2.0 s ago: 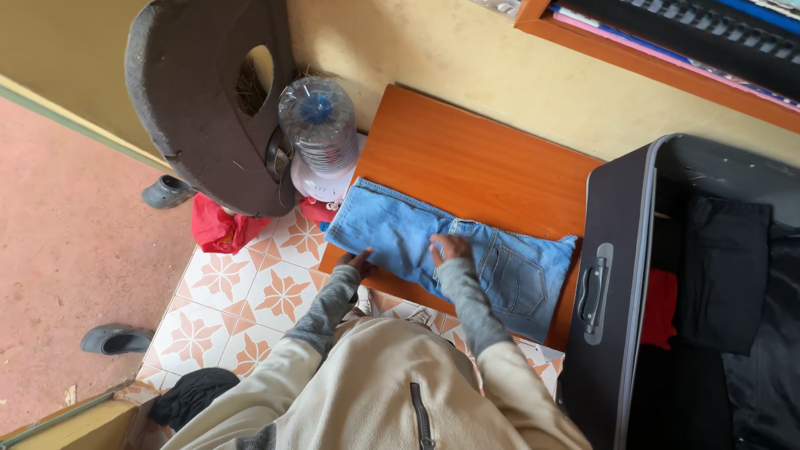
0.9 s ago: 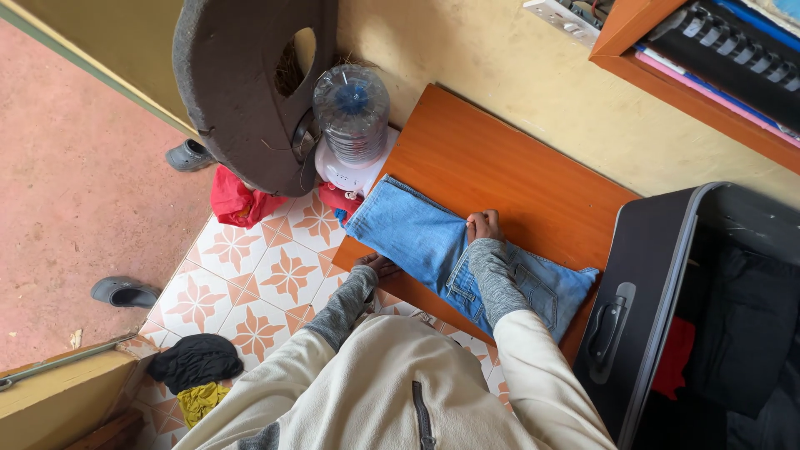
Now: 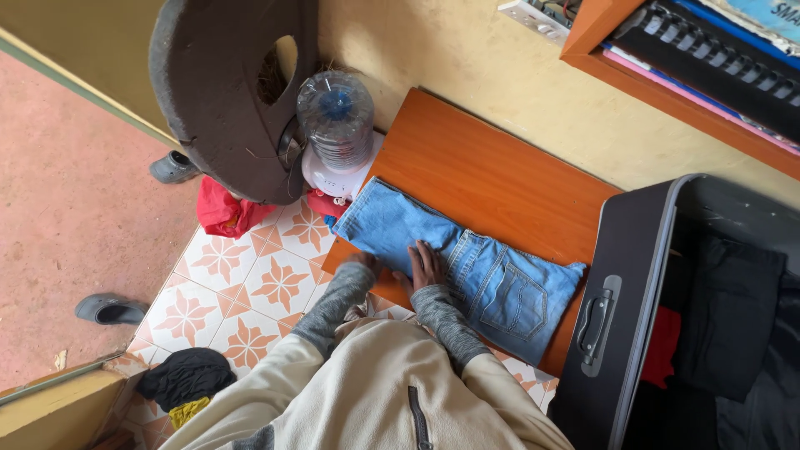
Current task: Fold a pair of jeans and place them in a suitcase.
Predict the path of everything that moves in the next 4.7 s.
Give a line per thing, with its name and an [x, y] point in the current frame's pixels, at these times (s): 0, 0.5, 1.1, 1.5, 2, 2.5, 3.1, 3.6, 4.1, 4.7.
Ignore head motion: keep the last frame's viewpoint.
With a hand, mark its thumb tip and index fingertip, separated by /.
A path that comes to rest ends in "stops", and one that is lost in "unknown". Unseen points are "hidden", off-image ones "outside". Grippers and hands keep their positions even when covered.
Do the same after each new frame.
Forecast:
light blue jeans: [455, 260] [457, 259] [463, 264] [466, 266] [464, 266] [456, 270] [475, 271] [506, 295] [528, 297] [505, 293]
left hand: [381, 255]/[374, 262] [371, 189]/[362, 180] [411, 224]/[410, 197] [405, 232]/[397, 197] [384, 206]/[361, 180] [362, 212]/[351, 204] [400, 217]/[393, 216] [489, 270]/[482, 266] [501, 296]/[499, 275] [461, 290]/[457, 251]
right hand: [398, 271]/[411, 245] [420, 268]/[444, 244] [419, 258]/[439, 235] [431, 255]/[450, 234] [443, 281]/[465, 265] [434, 276]/[466, 262] [465, 275]/[479, 269] [559, 308]/[567, 298] [614, 334]/[618, 325] [532, 310]/[532, 302]

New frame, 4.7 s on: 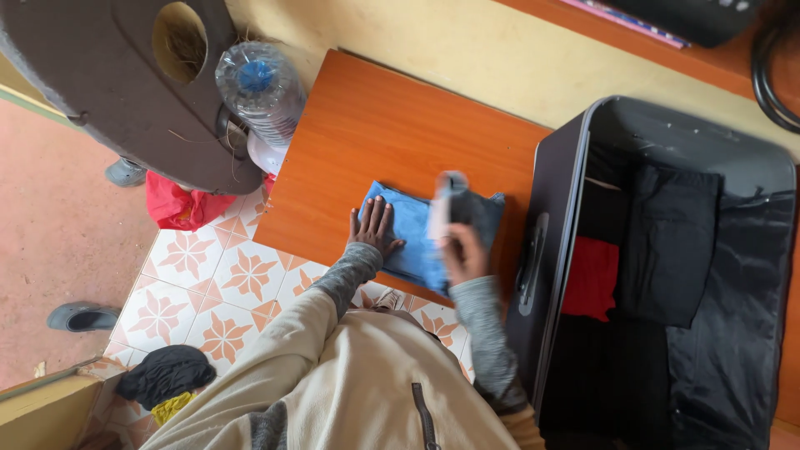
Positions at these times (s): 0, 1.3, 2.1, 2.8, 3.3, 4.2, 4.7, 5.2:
light blue jeans: [431, 235] [415, 245] [402, 243] [399, 244] [403, 245] [400, 232] [391, 235] [391, 236]
left hand: [399, 242]/[388, 203] [402, 209]/[400, 178] [445, 211]/[432, 207] [439, 211]/[431, 210] [413, 238]/[411, 204] [408, 227]/[408, 195] [404, 232]/[413, 200] [376, 228]/[371, 206]
right hand: [442, 244]/[445, 237] [451, 257]/[474, 250] [465, 225]/[461, 232] [444, 251]/[458, 247] [451, 247]/[457, 247] [439, 253]/[451, 252] [425, 264]/[430, 268] [422, 256]/[426, 266]

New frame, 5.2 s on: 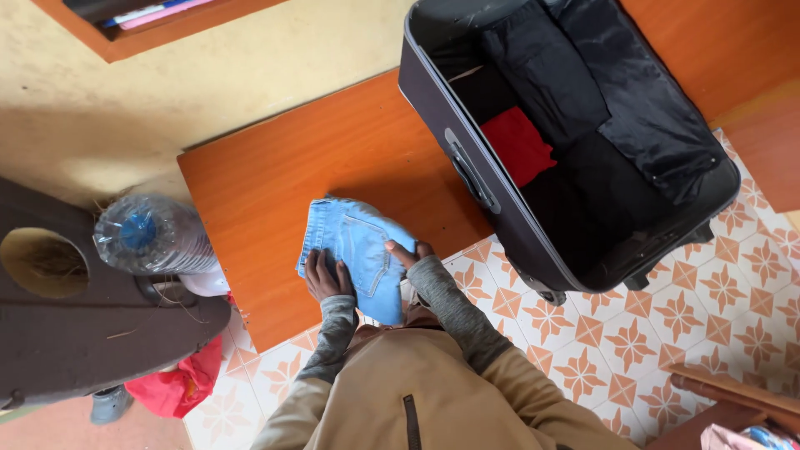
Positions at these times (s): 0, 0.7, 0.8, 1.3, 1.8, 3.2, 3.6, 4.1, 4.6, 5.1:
light blue jeans: [358, 254] [463, 281] [505, 271] [661, 195] [656, 115] [664, 130] [696, 108] [694, 111] [697, 114] [658, 126]
left hand: [343, 259]/[324, 248] [392, 220]/[400, 205] [412, 206]/[426, 191] [630, 150]/[621, 140] [643, 60]/[629, 62] [646, 82]/[639, 83] [672, 90]/[702, 65] [678, 92]/[695, 65] [676, 94]/[691, 66] [662, 100]/[667, 77]
right hand: [389, 246]/[405, 250] [532, 284]/[518, 277] [600, 271]/[579, 260] [754, 209]/[722, 219] [706, 164]/[698, 172] [780, 156]/[745, 160] [716, 107]/[751, 111] [716, 113]/[762, 119] [718, 124]/[770, 136] [681, 148]/[710, 154]

